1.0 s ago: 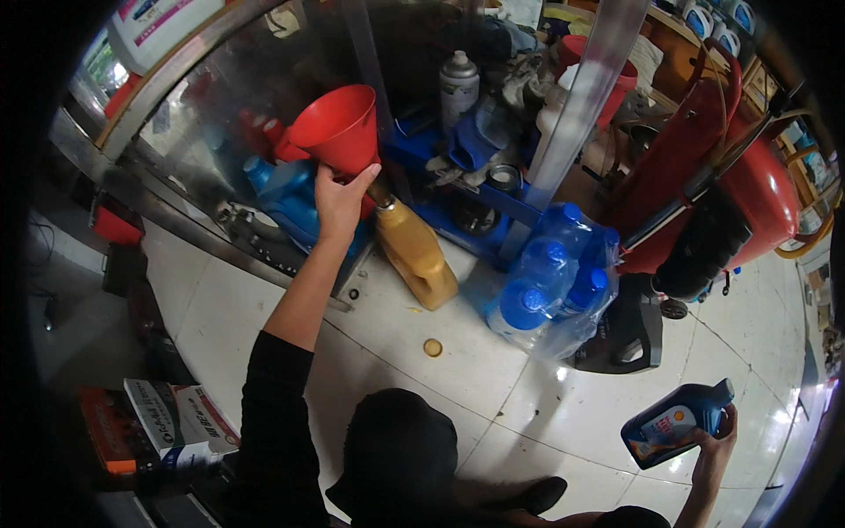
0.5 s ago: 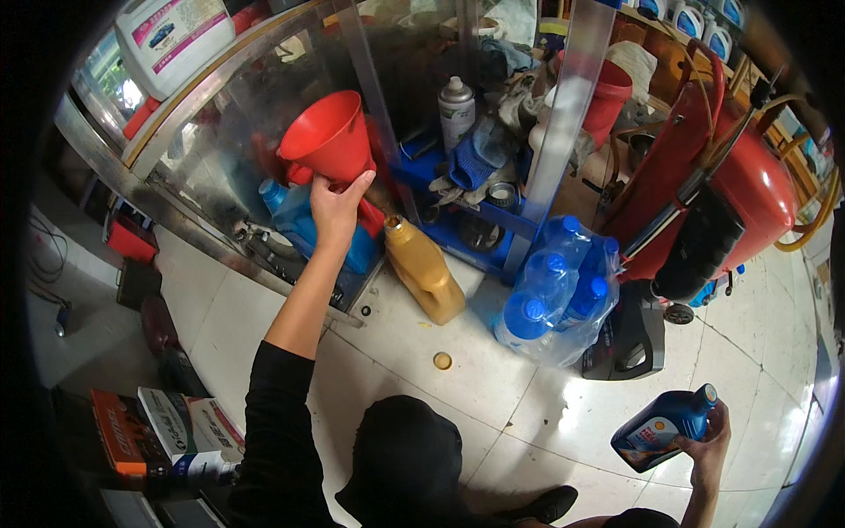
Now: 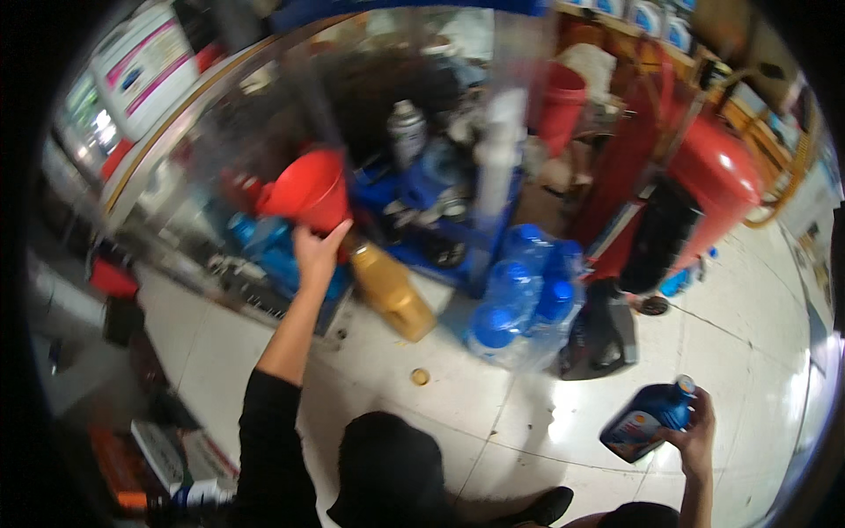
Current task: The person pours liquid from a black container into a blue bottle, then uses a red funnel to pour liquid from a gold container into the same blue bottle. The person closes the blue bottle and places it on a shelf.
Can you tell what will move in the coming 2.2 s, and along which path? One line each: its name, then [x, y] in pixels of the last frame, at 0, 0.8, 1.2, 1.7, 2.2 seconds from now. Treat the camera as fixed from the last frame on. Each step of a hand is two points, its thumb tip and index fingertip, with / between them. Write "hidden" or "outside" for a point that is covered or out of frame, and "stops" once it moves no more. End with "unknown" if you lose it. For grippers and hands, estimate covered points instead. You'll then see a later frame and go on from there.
dark blue motor oil bottle: [647, 421] [535, 418] [548, 419] [613, 418] [619, 412]
left hand: [346, 222]/[325, 211] [451, 410]/[466, 377] [465, 395]/[476, 371] [465, 411]/[470, 399] [446, 475]/[461, 454]
right hand: [655, 435]/[685, 388] [540, 435]/[546, 401] [553, 436]/[566, 398] [608, 431]/[631, 412] [589, 490]/[622, 477]

